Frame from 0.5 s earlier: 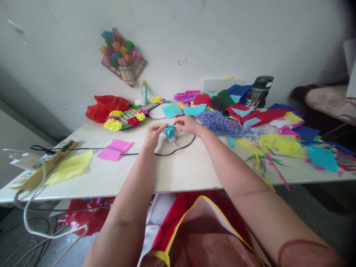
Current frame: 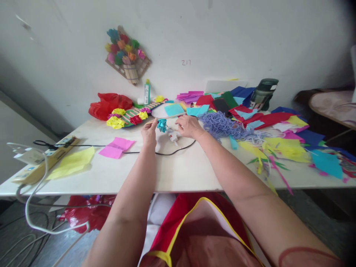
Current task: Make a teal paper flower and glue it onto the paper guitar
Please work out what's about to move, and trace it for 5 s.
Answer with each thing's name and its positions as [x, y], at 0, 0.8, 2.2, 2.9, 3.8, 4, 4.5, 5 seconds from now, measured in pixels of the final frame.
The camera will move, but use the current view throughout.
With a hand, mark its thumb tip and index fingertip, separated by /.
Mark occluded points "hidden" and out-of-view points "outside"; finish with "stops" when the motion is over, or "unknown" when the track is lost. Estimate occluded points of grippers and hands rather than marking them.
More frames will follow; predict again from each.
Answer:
teal paper flower: [162, 125] [162, 127] [166, 128] [165, 128] [161, 127] [155, 126] [156, 125] [159, 125]
thin wooden stick: [164, 119] [164, 119] [168, 121] [165, 121] [162, 119] [157, 118] [158, 116] [162, 118]
white hot glue gun: [175, 135] [180, 127] [183, 120] [181, 122] [182, 120] [181, 122] [177, 132] [174, 132]
left hand: [157, 118]/[156, 121] [159, 120]/[158, 123] [163, 121]/[163, 123] [161, 119]/[161, 123] [156, 119]/[156, 123] [147, 118]/[148, 122] [148, 117]/[149, 121] [153, 118]/[153, 121]
right hand: [179, 127]/[176, 125] [185, 129]/[186, 128] [187, 127]/[184, 125] [180, 125]/[184, 123] [181, 124]/[184, 121] [182, 127]/[183, 123] [182, 134]/[177, 128] [181, 133]/[178, 128]

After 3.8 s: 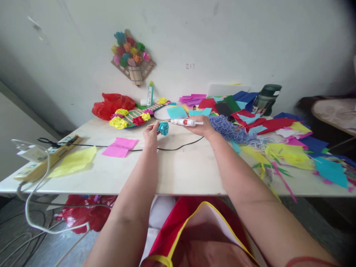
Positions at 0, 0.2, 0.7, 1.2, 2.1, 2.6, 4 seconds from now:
white hot glue gun: [185, 122] [184, 125] [179, 134] stops
left hand: [159, 120]/[159, 124] [150, 119]/[151, 123] [151, 118]/[152, 123] [156, 119]/[156, 122] stops
right hand: [184, 126]/[186, 123] [185, 129]/[186, 125] [185, 136]/[180, 130] [183, 135]/[180, 131] [177, 128]/[176, 131] stops

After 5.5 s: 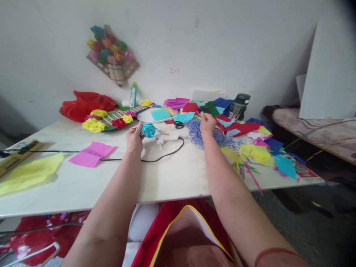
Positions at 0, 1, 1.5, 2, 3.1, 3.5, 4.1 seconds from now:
teal paper flower: [149, 131] [150, 132] [149, 131] [150, 132] [155, 133] [156, 133] [159, 133]
thin wooden stick: [154, 122] [154, 124] [154, 124] [154, 124] [160, 124] [161, 124] [167, 124]
left hand: [142, 123]/[142, 125] [144, 123]/[144, 126] [144, 123]/[144, 126] [145, 123]/[145, 126] [150, 126]/[151, 126] [151, 127]/[152, 126] [152, 130]/[150, 125]
right hand: [202, 113]/[199, 115] [188, 116]/[190, 118] [185, 121]/[186, 113] [185, 116]/[185, 124] [161, 122]/[161, 126] stops

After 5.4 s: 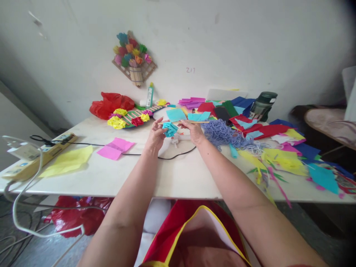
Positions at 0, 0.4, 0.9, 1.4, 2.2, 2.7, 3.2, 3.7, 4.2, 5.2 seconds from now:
thin wooden stick: [184, 122] [189, 121] [189, 121] [192, 121] [196, 120] [198, 121] [203, 118] [187, 124] [182, 127] [182, 127]
left hand: [167, 129]/[162, 118] [167, 130]/[163, 121] [167, 130]/[165, 123] [168, 130]/[165, 124] [169, 130]/[169, 125] [170, 131]/[169, 124] [167, 129]/[165, 123] [167, 129]/[165, 121] [173, 130]/[170, 123] [172, 132]/[169, 124]
right hand: [181, 120]/[180, 124] [188, 119]/[187, 123] [189, 120]/[187, 123] [189, 121]/[187, 123] [193, 117]/[190, 121] [193, 119]/[191, 122] [199, 115]/[197, 119] [179, 126]/[179, 122] [174, 132]/[175, 124] [177, 132]/[173, 122]

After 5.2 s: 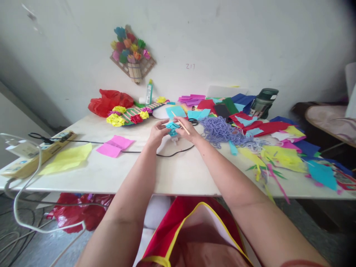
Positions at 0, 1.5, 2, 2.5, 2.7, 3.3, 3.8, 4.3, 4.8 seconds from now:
teal paper flower: [172, 128] [165, 127] [164, 127] [163, 127] [163, 128] [163, 127] [164, 127] [168, 128] [170, 129]
thin wooden stick: [181, 124] [184, 123] [184, 123] [184, 123] [184, 123] [183, 124] [183, 124] [186, 117] [184, 113]
left hand: [171, 129]/[169, 121] [163, 127]/[163, 121] [160, 127]/[161, 121] [160, 127]/[161, 121] [161, 127]/[161, 121] [161, 127]/[161, 121] [162, 125]/[162, 121] [166, 127]/[163, 124] [168, 129]/[169, 122]
right hand: [177, 130]/[172, 120] [186, 123]/[190, 128] [187, 125]/[190, 126] [186, 126]/[188, 127] [186, 126]/[188, 127] [186, 126]/[188, 127] [186, 126]/[190, 129] [187, 120]/[193, 126] [181, 116]/[182, 125]

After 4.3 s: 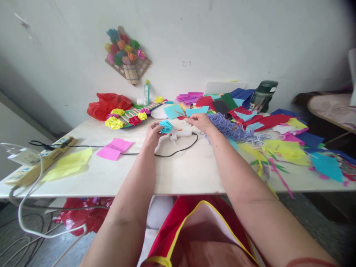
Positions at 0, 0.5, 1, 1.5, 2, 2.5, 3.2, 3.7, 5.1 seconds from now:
thin wooden stick: [184, 116] [181, 112] [178, 121] [178, 122] [180, 124] [179, 127] [178, 128] [176, 129] [175, 131]
left hand: [164, 126]/[161, 124] [166, 129]/[166, 122] [164, 128]/[164, 123] [163, 127]/[162, 123] [164, 128]/[165, 121] [165, 129]/[165, 125] [166, 130]/[167, 124] stops
right hand: [184, 119]/[191, 125] [178, 115]/[180, 124] [181, 121]/[185, 125] [183, 122]/[185, 125] [186, 123]/[188, 124] [186, 124]/[188, 125] [184, 126]/[186, 126] [183, 126]/[184, 126] [177, 129]/[178, 129]

